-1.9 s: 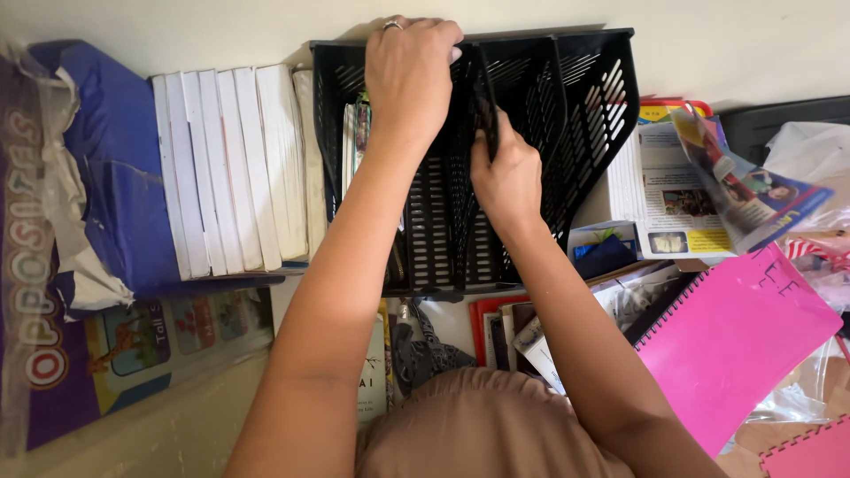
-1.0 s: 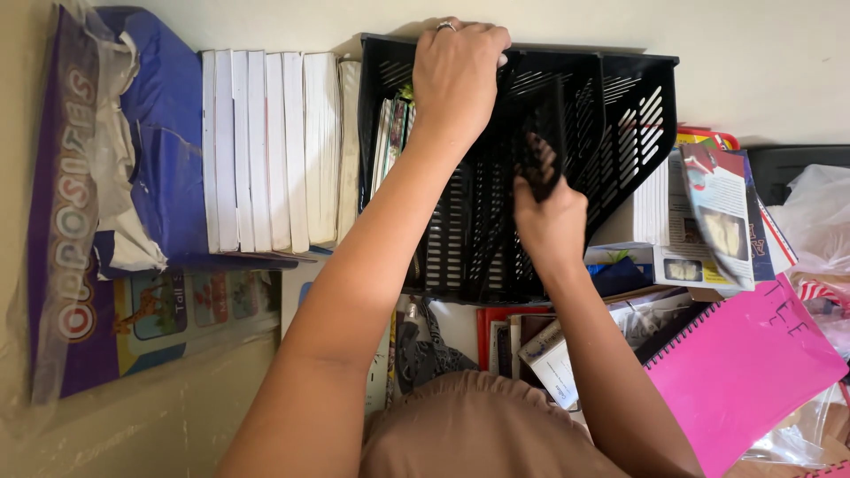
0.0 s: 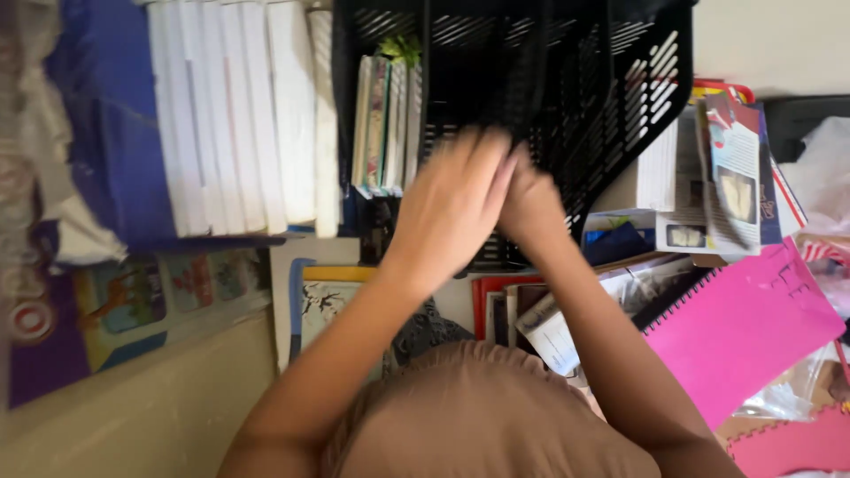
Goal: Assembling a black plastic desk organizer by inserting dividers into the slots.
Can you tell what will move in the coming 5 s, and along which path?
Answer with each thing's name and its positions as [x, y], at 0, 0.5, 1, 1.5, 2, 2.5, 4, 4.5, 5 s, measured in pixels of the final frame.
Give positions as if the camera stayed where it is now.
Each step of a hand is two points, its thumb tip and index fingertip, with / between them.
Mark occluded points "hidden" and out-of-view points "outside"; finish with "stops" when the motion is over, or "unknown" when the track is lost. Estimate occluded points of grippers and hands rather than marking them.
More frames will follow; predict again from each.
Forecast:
black slotted plastic divider panel: [521, 106] [496, 115] [504, 106] [510, 127] [514, 122] [512, 128] [519, 108] [525, 100] [511, 94]
left hand: [506, 169]/[492, 157] [458, 266]/[459, 264] [473, 265]/[463, 257] [500, 93]/[498, 67] outside outside [536, 149]/[488, 89] [508, 169]/[494, 111] [495, 167]/[483, 112]
right hand: [489, 182]/[513, 154] [476, 233]/[477, 230] [475, 196]/[497, 178] [509, 72]/[527, 40] [519, 60]/[538, 51] [526, 37]/[540, 52] [546, 51]/[513, 55] [566, 10]/outside [542, 4]/outside

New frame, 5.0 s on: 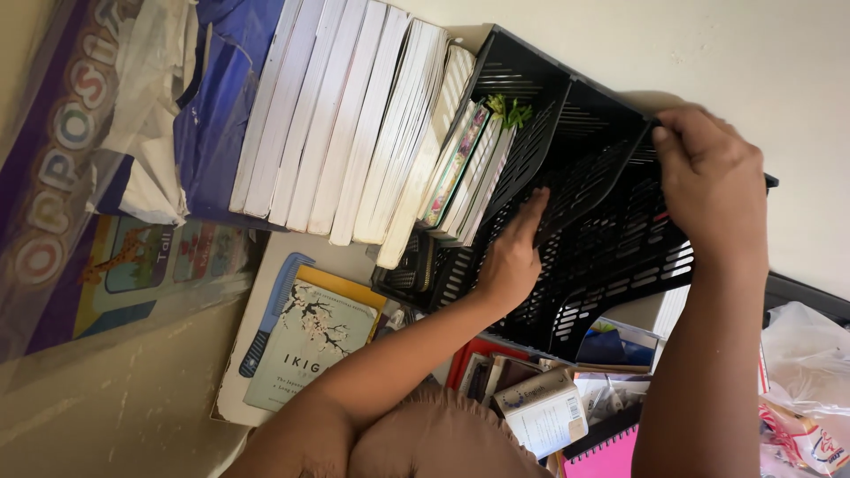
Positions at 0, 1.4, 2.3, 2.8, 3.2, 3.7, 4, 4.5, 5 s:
left hand: [526, 243]/[541, 189] [528, 246]/[549, 194] [528, 247]/[547, 193] [528, 245]/[547, 189] [535, 245]/[551, 187] [529, 245]/[545, 188] [533, 256]/[540, 190] [618, 102]/[642, 81] [633, 95]/[643, 95]
right hand: [662, 129]/[664, 115] [666, 122]/[666, 118] [642, 140]/[656, 128] [660, 131]/[663, 123] [649, 151]/[670, 125] [661, 187]/[681, 168] [577, 187]/[609, 168] [573, 191]/[607, 178] [590, 199]/[597, 186]

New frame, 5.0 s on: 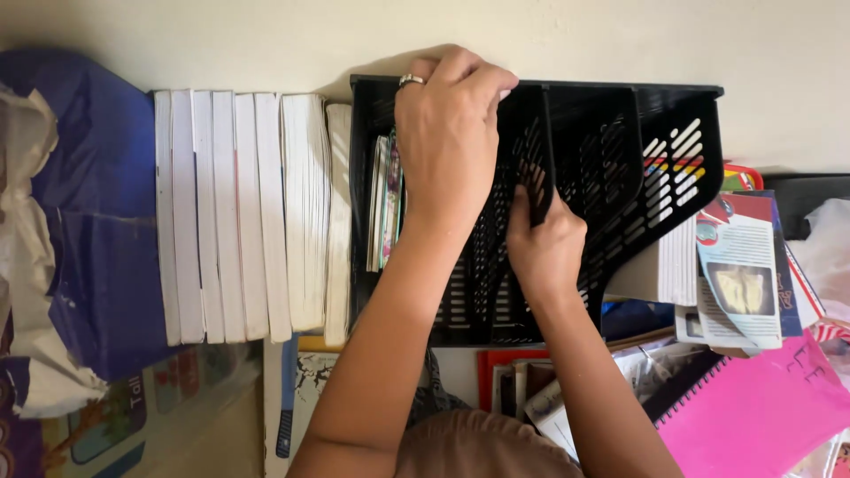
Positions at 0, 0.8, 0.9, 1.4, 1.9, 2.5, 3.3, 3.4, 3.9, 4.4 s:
left hand: [497, 87]/[505, 84] [502, 89]/[510, 86] [501, 88]/[510, 85] [500, 88]/[510, 84] [500, 86]/[509, 82] [502, 250]/[483, 202] [505, 231]/[490, 191] [505, 236]/[492, 190] [479, 207]/[479, 178] [483, 180]/[496, 182]
right hand: [522, 188]/[524, 172] [538, 152]/[548, 126] [542, 155]/[551, 128] [541, 154]/[546, 132] [539, 149]/[545, 131] [525, 155]/[540, 125] [538, 204]/[514, 188] [537, 208]/[516, 190] [505, 217]/[488, 189] [505, 213]/[476, 190]

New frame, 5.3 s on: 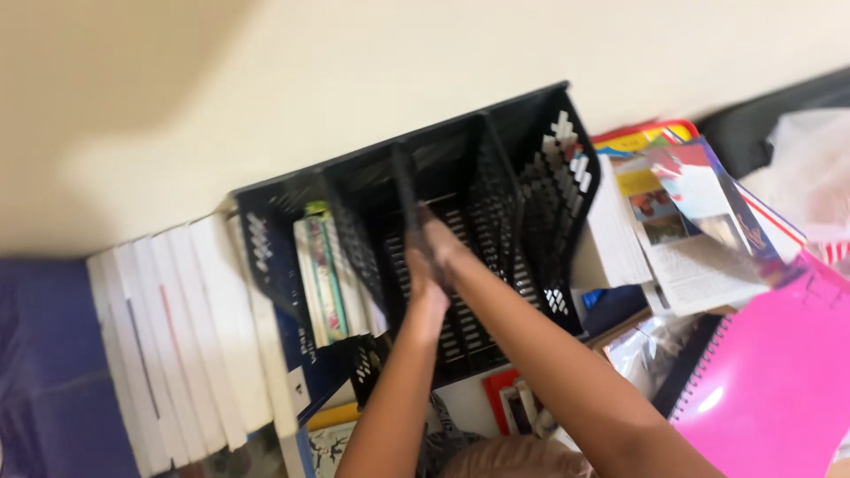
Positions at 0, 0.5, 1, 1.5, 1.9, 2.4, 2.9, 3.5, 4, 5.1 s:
black slotted plastic divider panel: [422, 246] [419, 234] [420, 239] [419, 232] [425, 227] [472, 235] [488, 222] [460, 215] [469, 208] [446, 234]
left hand: [410, 222]/[431, 213] [397, 212]/[396, 184] [405, 144]/[405, 122] [394, 150]/[400, 122] [392, 163]/[402, 120] [396, 174]/[398, 136] [442, 260]/[437, 231] [445, 288]/[437, 238] [456, 370]/[455, 358] [415, 353]/[427, 331]
right hand: [421, 207]/[408, 224] [442, 216]/[443, 171] [430, 171]/[435, 163] [436, 162]/[439, 159] [441, 164]/[445, 159] [467, 216]/[490, 180] [462, 267]/[476, 256] [456, 279]/[461, 270] [454, 297]/[478, 282] [467, 349]/[483, 325]

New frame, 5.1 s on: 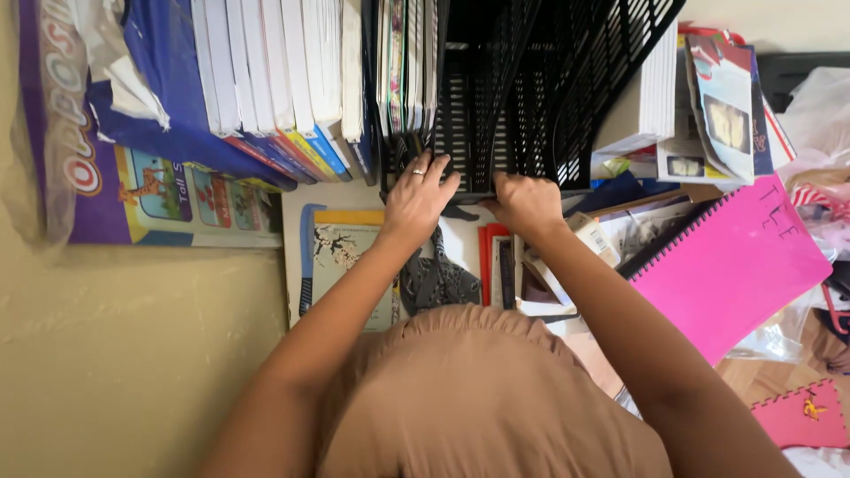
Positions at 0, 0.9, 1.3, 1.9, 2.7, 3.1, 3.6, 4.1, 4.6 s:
black slotted plastic divider panel: [502, 86] [504, 59] [511, 60] [543, 75] [538, 71] [516, 55] [515, 54] [513, 59] [520, 33]
left hand: [436, 192]/[455, 172] [447, 207]/[458, 185] [466, 211]/[478, 164] outside outside outside outside outside [529, 86]/[482, 23]
right hand: [481, 207]/[502, 190] [477, 149]/[510, 129] outside [566, 18]/outside outside outside outside outside outside

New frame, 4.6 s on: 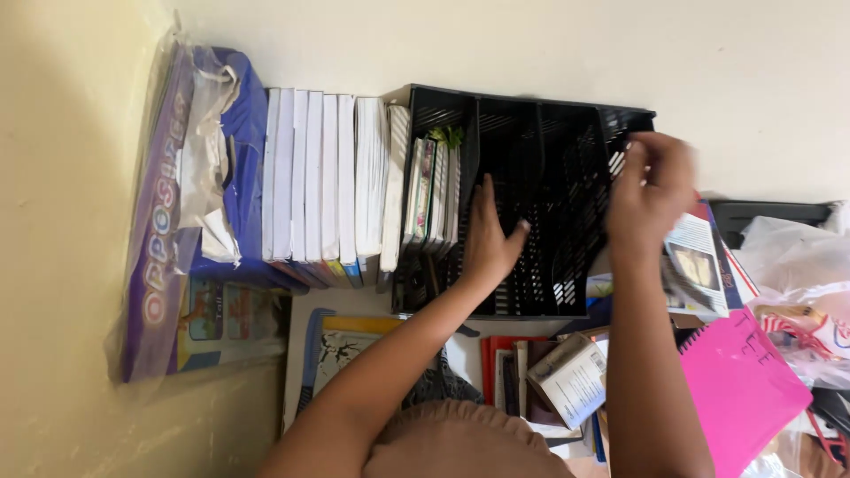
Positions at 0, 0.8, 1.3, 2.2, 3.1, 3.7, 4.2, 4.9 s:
black slotted plastic divider panel: [523, 186] [527, 182] [529, 202] [522, 228] [522, 228] [511, 213] [525, 211] [501, 213]
left hand: [531, 224]/[490, 173] [534, 230]/[489, 177] [493, 300]/[493, 297] [409, 304]/[397, 307] [414, 315]/[390, 331] [502, 337]/[489, 331] [505, 338]/[493, 337] [509, 339]/[495, 332]
right hand: [633, 144]/[638, 139] [631, 171]/[667, 141] [499, 309]/[511, 297] [424, 339]/[423, 322] [441, 343]/[434, 329] [493, 302]/[497, 297] [500, 282]/[513, 280] [562, 275]/[579, 270]

